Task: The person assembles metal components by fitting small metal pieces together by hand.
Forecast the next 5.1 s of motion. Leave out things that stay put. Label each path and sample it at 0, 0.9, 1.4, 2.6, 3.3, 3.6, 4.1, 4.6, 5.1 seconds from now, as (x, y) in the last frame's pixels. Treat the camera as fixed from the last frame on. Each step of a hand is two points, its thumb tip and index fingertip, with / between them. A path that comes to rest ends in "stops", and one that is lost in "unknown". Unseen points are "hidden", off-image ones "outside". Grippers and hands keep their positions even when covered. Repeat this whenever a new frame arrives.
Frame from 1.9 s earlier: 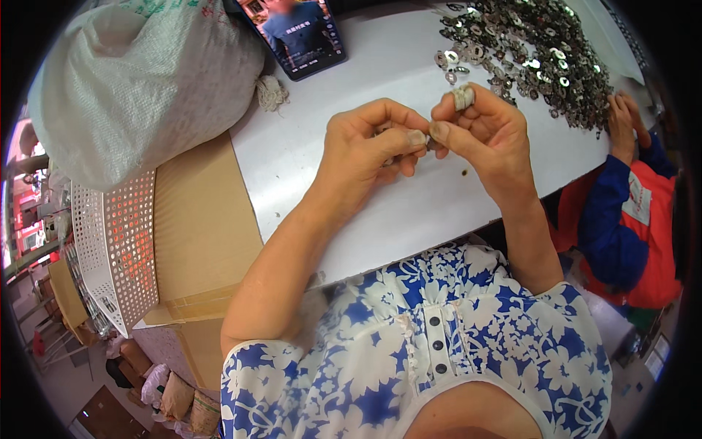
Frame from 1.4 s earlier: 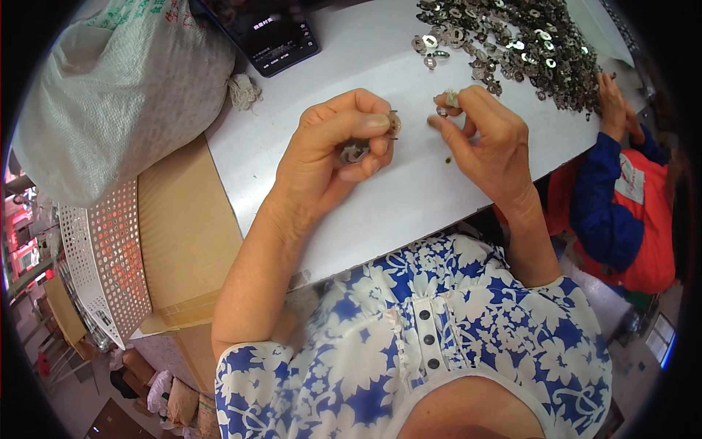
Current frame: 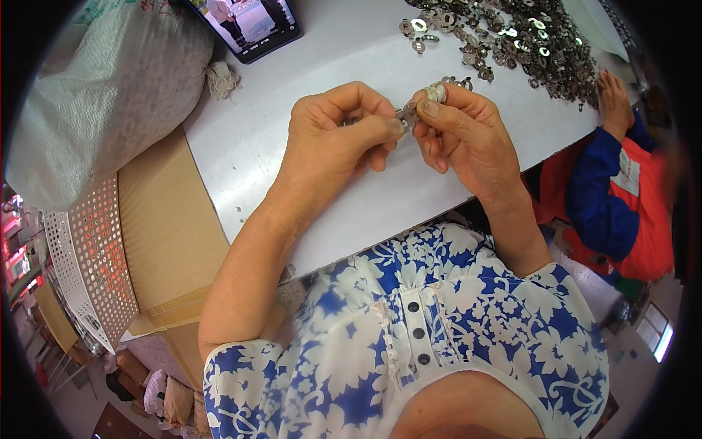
bunch of small metal clasps: (351, 122) (346, 125) (343, 127) (343, 134) (323, 128) (326, 140) (346, 147) (361, 153) (347, 134)
round metal clasp piece: (403, 123) (391, 115) hidden hidden hidden hidden hidden hidden hidden
slotted metal plate: hidden hidden hidden (432, 109) (432, 109) (429, 110) (431, 104) (407, 121) (384, 114)
left hand: (399, 124)/(394, 124) (377, 115)/(380, 106) (356, 88)/(374, 96) (368, 99)/(373, 93) (334, 92)/(368, 79) (344, 112)/(369, 117) (378, 110)/(389, 125) (396, 121)/(398, 128) (364, 98)/(374, 111)
right hand: (431, 102)/(417, 112) (439, 96)/(412, 113) (432, 102)/(410, 117) (452, 105)/(455, 98) (445, 110)/(451, 105) (444, 110)/(453, 107) (451, 111)/(455, 105) (425, 119)/(420, 119) (430, 95)/(433, 88)

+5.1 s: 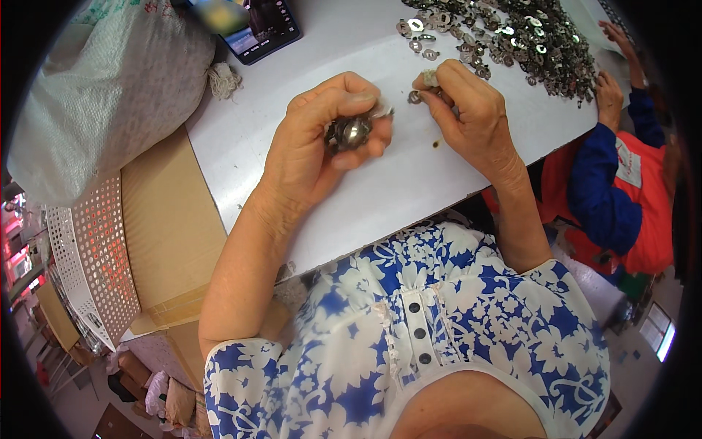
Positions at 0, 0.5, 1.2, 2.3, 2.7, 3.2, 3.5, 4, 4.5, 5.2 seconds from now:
bunch of small metal clasps: (348, 132) (362, 145) (355, 139) (364, 137) (361, 138) (351, 138) (349, 138) (317, 118) (321, 119) (368, 137)
slotted metal plate: (415, 98) (401, 114) hidden hidden hidden hidden hidden hidden hidden hidden
oval metal clasp piece: hidden hidden hidden hidden hidden hidden (415, 99) (400, 173) (406, 178) (408, 153)
slotted metal plate: hidden hidden hidden hidden hidden hidden (346, 74) hidden hidden (312, 96)
slotted metal plate: hidden hidden hidden hidden hidden hidden (374, 53) (354, 68) stops
left hand: (364, 97)/(374, 109) (386, 104)/(395, 123) (375, 105)/(389, 110) (378, 87)/(397, 110) (382, 94)/(397, 113) (374, 102)/(384, 103) (370, 100)/(383, 105) (327, 79)/(348, 85) (332, 75)/(345, 87) (405, 155)/(409, 145)
right hand: (430, 95)/(433, 88) (410, 110)/(408, 92) (443, 76)/(441, 70) (407, 113)/(417, 111) (426, 61)/(434, 57) (429, 43)/(426, 34) (416, 80)/(413, 70) (434, 103)/(432, 95) (414, 179)/(408, 172) (433, 159)/(436, 148)

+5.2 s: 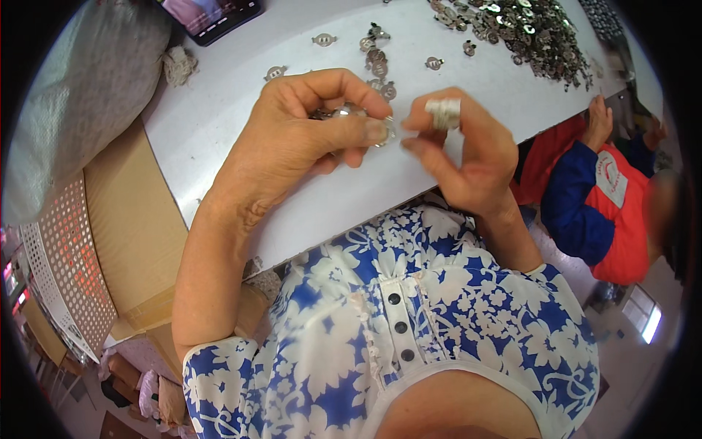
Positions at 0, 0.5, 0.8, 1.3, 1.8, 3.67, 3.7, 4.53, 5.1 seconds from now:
bunch of small metal clasps: (338, 114) (320, 131) (346, 149) (327, 132) (347, 132) (334, 108) (333, 107) (350, 150) (342, 145)
oval metal clasp piece: (385, 132) (352, 111) hidden hidden hidden hidden hidden hidden hidden
slotted metal plate: (434, 64) (440, 70) (392, 121) hidden hidden hidden hidden hidden hidden
oval metal clasp piece: hidden (447, 133) (447, 133) (447, 133) (429, 107) hidden hidden hidden hidden
left hand: (382, 133)/(386, 122) (349, 97)/(368, 96) (386, 106)/(399, 114) (363, 97)/(378, 99) (388, 112)/(391, 117) (394, 118)/(396, 101) (394, 117)/(395, 100) (385, 99)/(387, 114) (365, 106)/(381, 113)
right hand: (413, 138)/(417, 126) (450, 70)/(451, 68) (429, 101)/(429, 95) (442, 102)/(447, 92) (440, 129)/(446, 116) (426, 139)/(435, 120) (425, 139)/(434, 122) (403, 128)/(411, 110) (389, 122)/(393, 109)

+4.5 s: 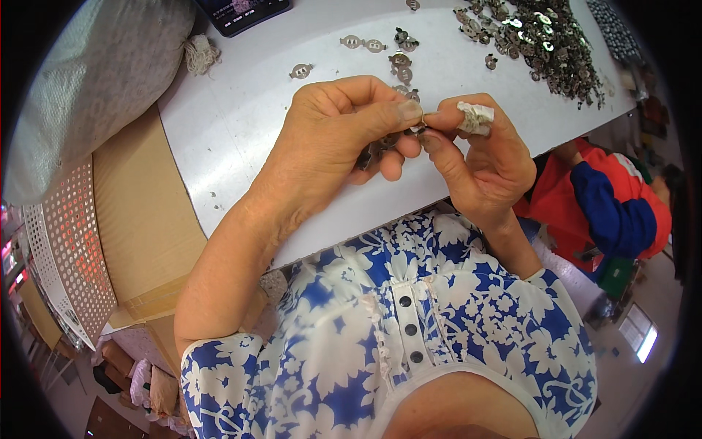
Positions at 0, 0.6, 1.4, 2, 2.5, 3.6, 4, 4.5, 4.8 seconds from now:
bunch of small metal clasps: (375, 151) (366, 145) (362, 144) (289, 107) (238, 72) (338, 121) (344, 125) (361, 106) (360, 144)
slotted metal plate: (301, 71) (301, 71) (301, 71) (308, 76) (314, 80) hidden hidden hidden hidden
round metal clasp piece: hidden hidden hidden hidden hidden (469, 69) (449, 85) (419, 105) (415, 117)
left hand: (413, 104)/(413, 118) (392, 109)/(406, 117) (396, 109)/(406, 113) (319, 56)/(340, 64) (234, 7)/(268, 24) (377, 78)/(372, 90) (391, 97)/(397, 86) (424, 128)/(408, 112) (412, 105)/(400, 125)
right hand: (427, 134)/(437, 116) (414, 127)/(420, 114) (432, 121)/(431, 101) (389, 84)/(387, 71) (338, 79)/(322, 72) (465, 76)/(463, 70) (450, 97)/(444, 72) (424, 123)/(425, 83) (422, 139)/(418, 88)

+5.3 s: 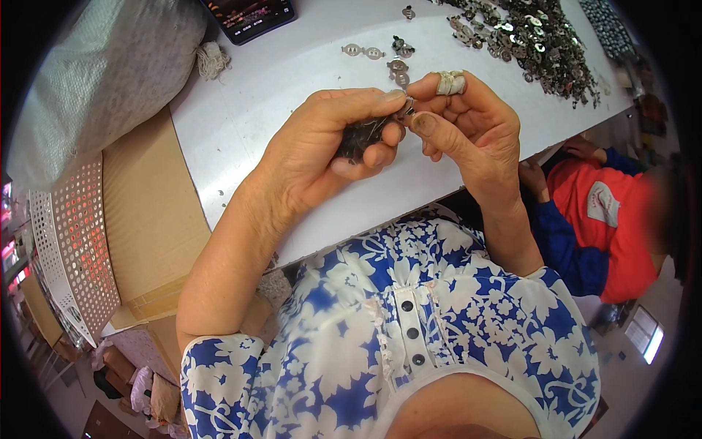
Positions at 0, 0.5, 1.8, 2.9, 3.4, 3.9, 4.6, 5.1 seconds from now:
round metal clasp piece: hidden hidden hidden (306, 88) (356, 89) (418, 96) (407, 141) (415, 138)
left hand: (392, 95)/(396, 117) (393, 98)/(394, 116) outside (300, 89)/(297, 89) (232, 73)/(240, 53) (407, 92)/(416, 89) (389, 127)/(397, 135) (395, 126)/(419, 124)
right hand: (415, 123)/(414, 89) (414, 127)/(411, 98) (425, 118)/(431, 114) (403, 79)/(422, 71) (397, 76)/(423, 74) (433, 86)/(437, 76) (416, 150)/(434, 134) (402, 140)/(400, 120)

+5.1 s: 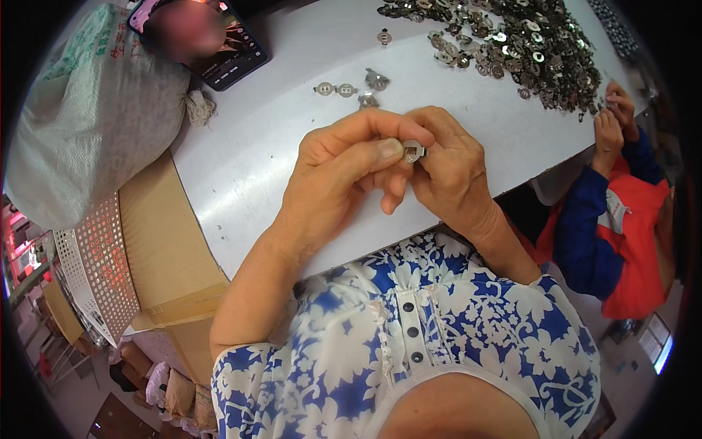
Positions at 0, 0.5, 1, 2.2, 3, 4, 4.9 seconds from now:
round metal clasp piece: hidden hidden hidden hidden (412, 99) (401, 136) hidden
small bunch of metal clasps: hidden (368, 148) (368, 153) (339, 158) (358, 153) hidden (321, 141)
left hand: (392, 141)/(418, 137) (410, 143)/(411, 145) (407, 149)/(418, 144) (362, 119)/(366, 110) (371, 124)/(374, 128) (398, 139)/(397, 133) (302, 75)/(346, 95)
right hand: (408, 149)/(404, 132) (433, 123)/(427, 112) (399, 101)/(387, 78) (414, 98)/(414, 93) (415, 112)/(415, 99) (414, 128)/(409, 106) (409, 112)/(411, 101)

